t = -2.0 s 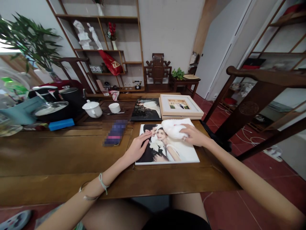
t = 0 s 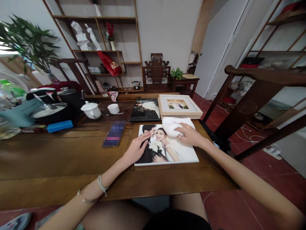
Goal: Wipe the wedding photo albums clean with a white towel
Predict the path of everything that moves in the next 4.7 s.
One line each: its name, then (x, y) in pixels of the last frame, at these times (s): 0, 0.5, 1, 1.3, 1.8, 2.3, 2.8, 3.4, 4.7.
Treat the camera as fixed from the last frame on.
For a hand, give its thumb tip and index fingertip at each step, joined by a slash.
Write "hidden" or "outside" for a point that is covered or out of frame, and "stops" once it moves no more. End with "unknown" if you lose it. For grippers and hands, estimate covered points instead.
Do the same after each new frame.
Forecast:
white towel: (177, 128) (170, 147) (171, 143) (167, 150) (161, 159) (167, 131) (158, 129) (168, 149) (171, 136)
right hand: (180, 137)/(173, 134) (177, 163)/(167, 160) (167, 160)/(160, 153) (161, 169)/(156, 161) (153, 179)/(150, 170) (168, 134)/(162, 135) (157, 130)/(154, 131) (166, 166)/(160, 160) (176, 149)/(170, 148)

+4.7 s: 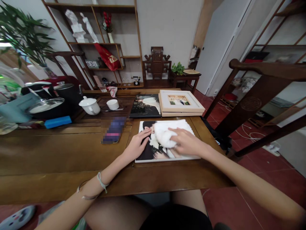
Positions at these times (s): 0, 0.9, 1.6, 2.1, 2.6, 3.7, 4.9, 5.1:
white towel: (172, 133) (173, 131) (172, 157) (181, 124) (184, 159) (182, 131) (166, 148) (162, 157)
right hand: (177, 145)/(170, 144) (175, 142)/(169, 140) (177, 176)/(168, 173) (184, 132)/(180, 130) (186, 178)/(176, 174) (180, 141)/(174, 138) (159, 159)/(157, 153) (152, 176)/(150, 168)

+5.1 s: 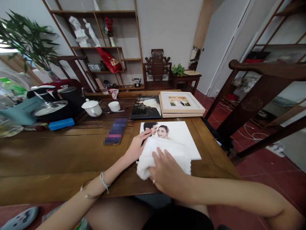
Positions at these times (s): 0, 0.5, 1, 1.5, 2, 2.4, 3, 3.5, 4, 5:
white towel: (163, 158) (163, 158) (165, 128) (159, 125) (170, 141) (169, 134) (172, 153) (173, 126) (171, 155) (170, 149)
right hand: (153, 176)/(151, 169) (159, 173)/(153, 169) (163, 129)/(162, 129) (159, 131)/(159, 128) (172, 156)/(160, 152) (170, 146)/(162, 143) (169, 172)/(160, 167) (172, 137)/(166, 134) (177, 173)/(168, 171) (179, 166)/(170, 164)

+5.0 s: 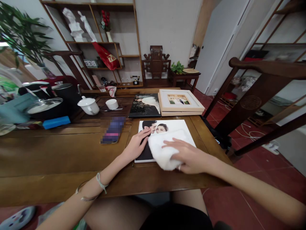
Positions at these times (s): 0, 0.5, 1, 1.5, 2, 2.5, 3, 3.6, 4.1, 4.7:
white towel: (169, 148) (177, 129) (174, 132) (190, 144) (180, 130) (181, 154) (176, 125) (170, 139) (164, 153) (165, 127)
right hand: (178, 165)/(169, 163) (181, 140)/(174, 139) (180, 144)/(173, 141) (198, 161)/(189, 160) (185, 139)/(178, 138) (188, 165)/(178, 165) (178, 131)/(172, 130) (172, 154)/(163, 150) (151, 171)/(150, 163) (163, 131)/(159, 132)

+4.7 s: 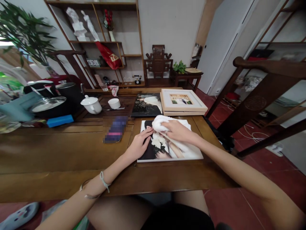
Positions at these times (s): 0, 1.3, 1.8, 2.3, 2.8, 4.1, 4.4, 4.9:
white towel: (167, 127) (170, 151) (172, 131) (173, 134) (174, 140) (175, 148) (184, 124) (180, 147)
right hand: (166, 131)/(162, 132) (175, 163)/(167, 164) (176, 144)/(165, 141) (178, 146)/(168, 145) (169, 157)/(162, 149) (181, 166)/(173, 162) (184, 131)/(179, 129) (189, 164)/(181, 161)

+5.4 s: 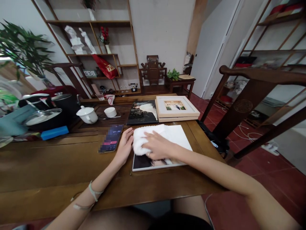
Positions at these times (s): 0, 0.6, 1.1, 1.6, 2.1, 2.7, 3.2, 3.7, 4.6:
white towel: (147, 138) (173, 154) (179, 148) (193, 159) (248, 141) (186, 146) (184, 143) (183, 141) (180, 133)
white wedding portrait plaque with gold stand: (163, 146) (161, 148) (159, 141) (176, 131) (161, 143) (163, 148) stops
left hand: (133, 135)/(133, 128) (128, 131)/(133, 130) (129, 129)/(136, 129) (146, 138)/(149, 135) (136, 134)/(138, 135) (141, 136)/(143, 138) (145, 137)/(142, 138) (146, 146)/(141, 142) (145, 143)/(148, 135)
right hand: (150, 153)/(144, 150) (165, 174)/(164, 168) (177, 162)/(174, 158) (186, 140)/(192, 132) (223, 151)/(234, 141) (184, 156)/(178, 152) (183, 152)/(186, 158) (185, 149)/(184, 155) (183, 144)/(174, 142)

